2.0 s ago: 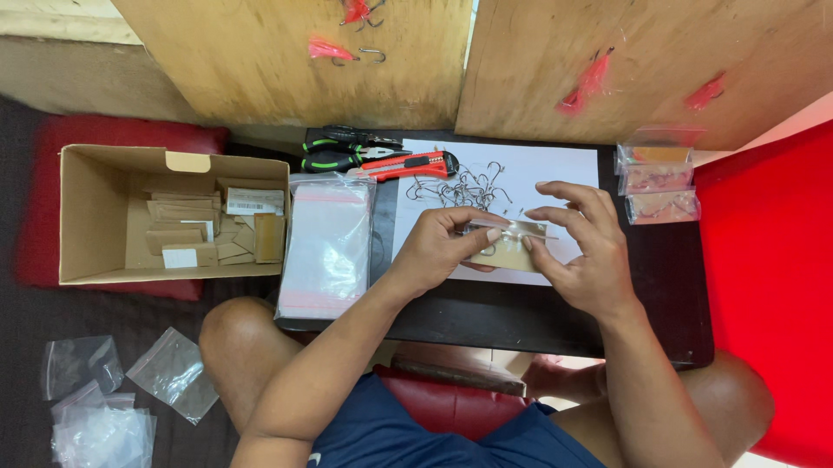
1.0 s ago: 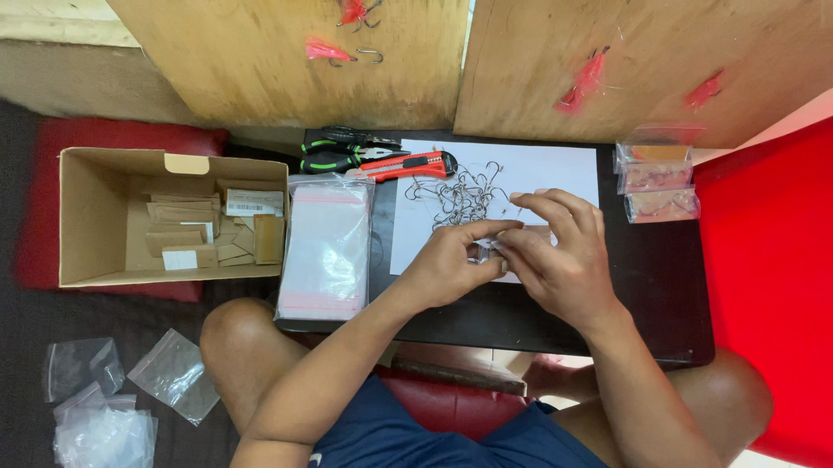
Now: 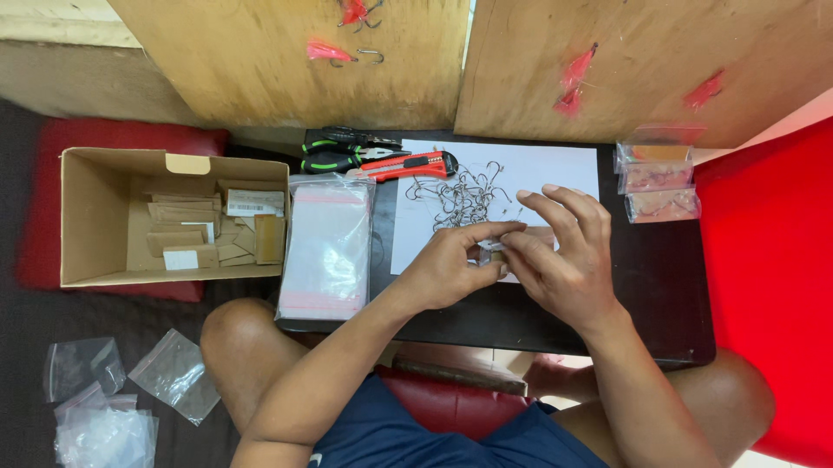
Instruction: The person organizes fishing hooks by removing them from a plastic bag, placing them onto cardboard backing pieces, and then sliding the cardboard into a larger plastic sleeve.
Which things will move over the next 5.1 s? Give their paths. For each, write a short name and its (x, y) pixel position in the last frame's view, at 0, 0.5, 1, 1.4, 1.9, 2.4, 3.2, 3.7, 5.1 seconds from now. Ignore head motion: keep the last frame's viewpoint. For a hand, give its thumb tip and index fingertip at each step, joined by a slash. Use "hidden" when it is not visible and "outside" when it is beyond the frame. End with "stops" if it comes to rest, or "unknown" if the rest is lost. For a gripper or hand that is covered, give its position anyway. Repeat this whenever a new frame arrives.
clear sleeve with cardboard hook card: (502, 250) (504, 246) (504, 248) (505, 249) (505, 252) (505, 248) (499, 226) (505, 221) (486, 210)
left hand: (502, 267)/(517, 226) (500, 261)/(515, 220) (497, 254)/(514, 217) (486, 246)/(508, 221) (501, 233)/(510, 222) (498, 229)/(503, 220) (473, 208)/(486, 200) (485, 223)/(486, 204) (468, 210)/(468, 201)
right hand: (504, 238)/(508, 238) (510, 235)/(514, 232) (512, 233)/(513, 229) (521, 227)/(527, 224) (518, 233)/(522, 232) (511, 234)/(515, 216) (563, 211)/(524, 199) (524, 222)/(523, 210) (647, 229)/(694, 184)

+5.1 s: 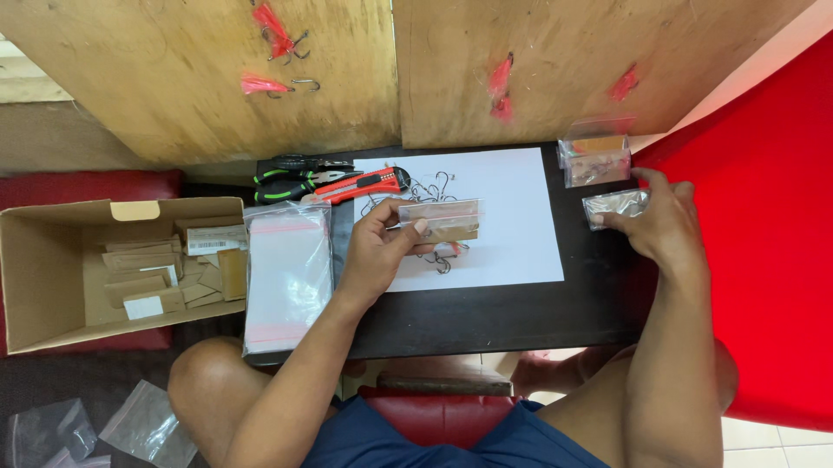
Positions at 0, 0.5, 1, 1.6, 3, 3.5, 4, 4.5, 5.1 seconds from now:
clear sleeve with cardboard hook card: (440, 221) (437, 220) (454, 232) (522, 221) (599, 176) (601, 180) (583, 194) (586, 206) (598, 182)
clear packet of pink-tied hooks: (614, 208) (613, 173) (598, 178) (597, 166) stops
left hand: (422, 224)/(422, 215) (422, 221)/(421, 215) (439, 231)/(438, 222) (464, 253)/(458, 213) (467, 259)/(468, 218) (495, 280)/(500, 221) (469, 259)/(474, 215) (361, 201)/(366, 178) (334, 190)/(338, 172)
right hand: (599, 219)/(636, 171) (618, 177)/(622, 164) (607, 186)/(627, 154) (551, 217)/(546, 198) (614, 188)/(636, 149) (607, 195)/(628, 152) (588, 201)/(599, 161) (604, 213)/(611, 201) (602, 197)/(609, 195)

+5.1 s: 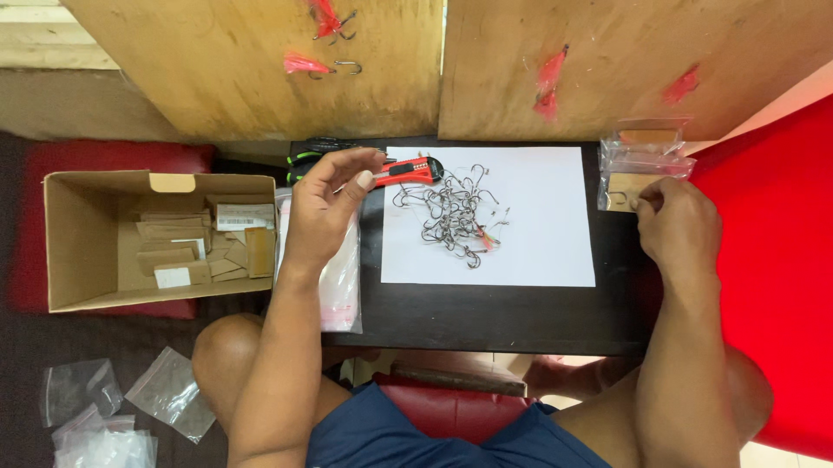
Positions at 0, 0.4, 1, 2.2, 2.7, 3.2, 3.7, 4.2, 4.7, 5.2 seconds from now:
clear sleeve with cardboard hook card: (638, 186) (619, 199) (613, 204) stops
tangled bunch of fishing hooks: (454, 213) (454, 213) (454, 213) (461, 213) (467, 209) (482, 195) (475, 204) (474, 215) (465, 207) (462, 212)
left hand: (369, 174)/(374, 156) (336, 179)/(337, 160) (443, 243)/(449, 219) (455, 224)/(457, 220) (450, 226)/(451, 224) (388, 184)/(390, 184) (395, 186)/(398, 185) (437, 211)/(437, 209) (424, 194)/(430, 193) (430, 209)/(435, 206)
right hand: (639, 202)/(646, 200) (637, 207)/(645, 195) (491, 247)/(492, 234) (471, 231)/(469, 220) (491, 219)/(490, 213) (559, 194)/(564, 194) (547, 210)/(547, 205) (526, 221)/(525, 214) (522, 230)/(525, 223) (490, 216)/(489, 203)

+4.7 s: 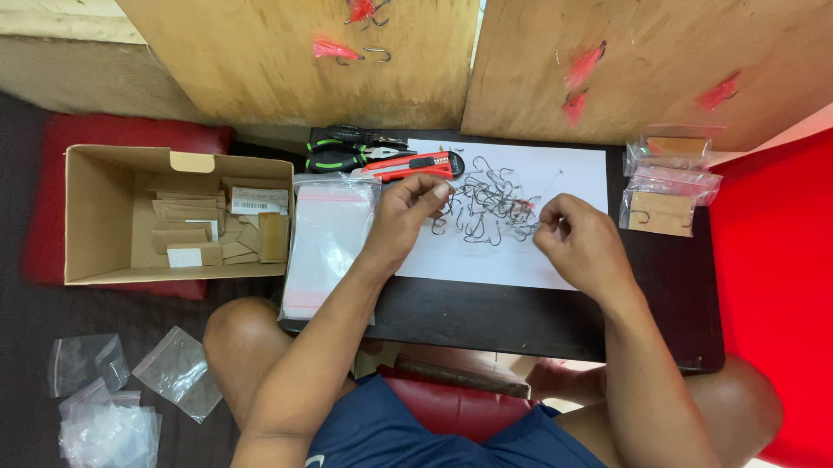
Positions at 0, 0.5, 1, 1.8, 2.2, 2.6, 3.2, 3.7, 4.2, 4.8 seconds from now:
tangled bunch of fishing hooks: (487, 205) (485, 209) (469, 197) (499, 198) (568, 193) (576, 185) (542, 210) (548, 215) (538, 210) (540, 205)
left hand: (446, 189)/(451, 188) (450, 205)/(455, 202) (451, 190)/(454, 183) (399, 161)/(398, 158) (369, 149)/(364, 144) (292, 138)/(290, 141) (298, 135)/(292, 137) (336, 155)/(327, 148) (395, 185)/(388, 152) (473, 200)/(472, 177)
right hand: (541, 231)/(544, 225) (510, 216)/(510, 202) (471, 206)/(472, 201) (522, 193)/(524, 187) (607, 177)/(609, 170) (626, 173)/(633, 174) (595, 202)/(587, 197) (623, 211)/(613, 199) (550, 230)/(547, 211) (545, 234)/(544, 227)

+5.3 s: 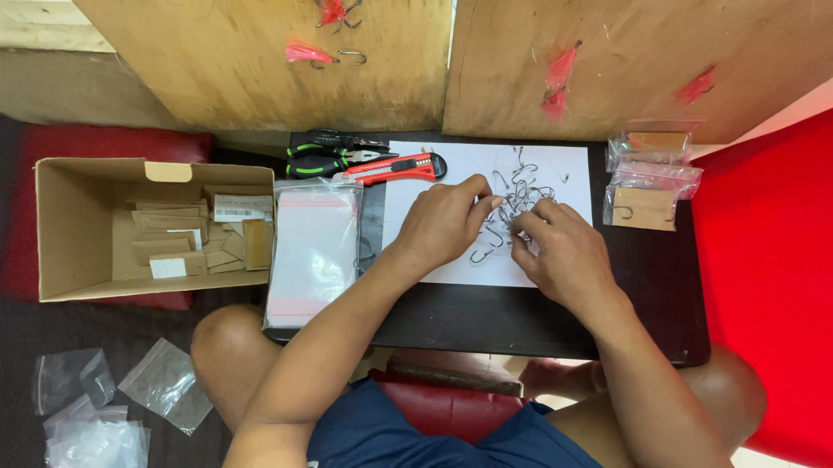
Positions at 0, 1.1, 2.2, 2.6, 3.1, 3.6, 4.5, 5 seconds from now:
tangled bunch of fishing hooks: (515, 204) (497, 206) (525, 207) (521, 202) (533, 190) (513, 205) (501, 195) (503, 190)
left hand: (491, 199)/(486, 204) (499, 229)/(499, 224) (509, 201)/(515, 206) (498, 202)/(501, 211) (484, 245)/(477, 238) (507, 224)/(498, 216) (478, 211)/(480, 213) (483, 214)/(482, 220)
right hand: (517, 240)/(517, 234) (501, 219)/(502, 203) (547, 184)/(543, 183) (546, 184)/(543, 183) (570, 176)/(561, 177) (528, 201)/(519, 203) (511, 217)/(514, 213) (524, 204)/(522, 202)

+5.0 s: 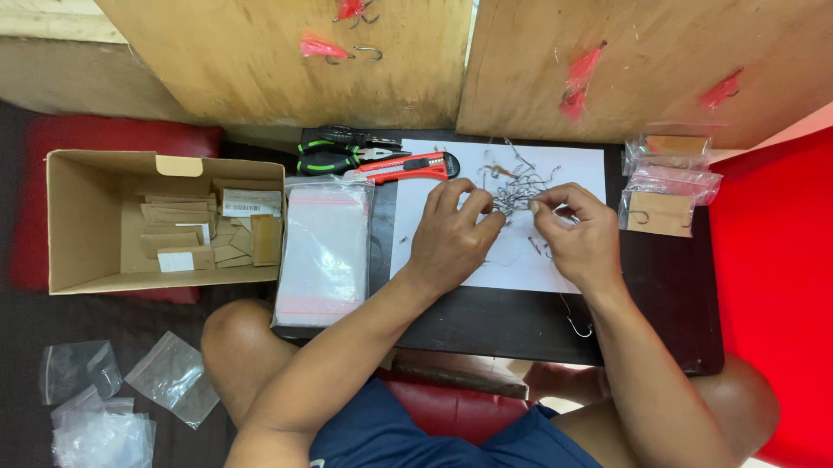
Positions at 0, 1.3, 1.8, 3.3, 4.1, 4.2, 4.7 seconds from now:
tangled bunch of fishing hooks: (515, 190) (517, 211) (511, 218) (501, 213) (506, 210) stops
left hand: (496, 215)/(495, 221) (495, 199)/(493, 194) (490, 201)/(489, 197) (485, 207)/(478, 195) (493, 211)/(488, 198) stops
right hand: (538, 205)/(536, 203) (553, 203)/(554, 202) (543, 210)/(543, 205) (510, 233)/(512, 218) (512, 221)/(519, 210) stops

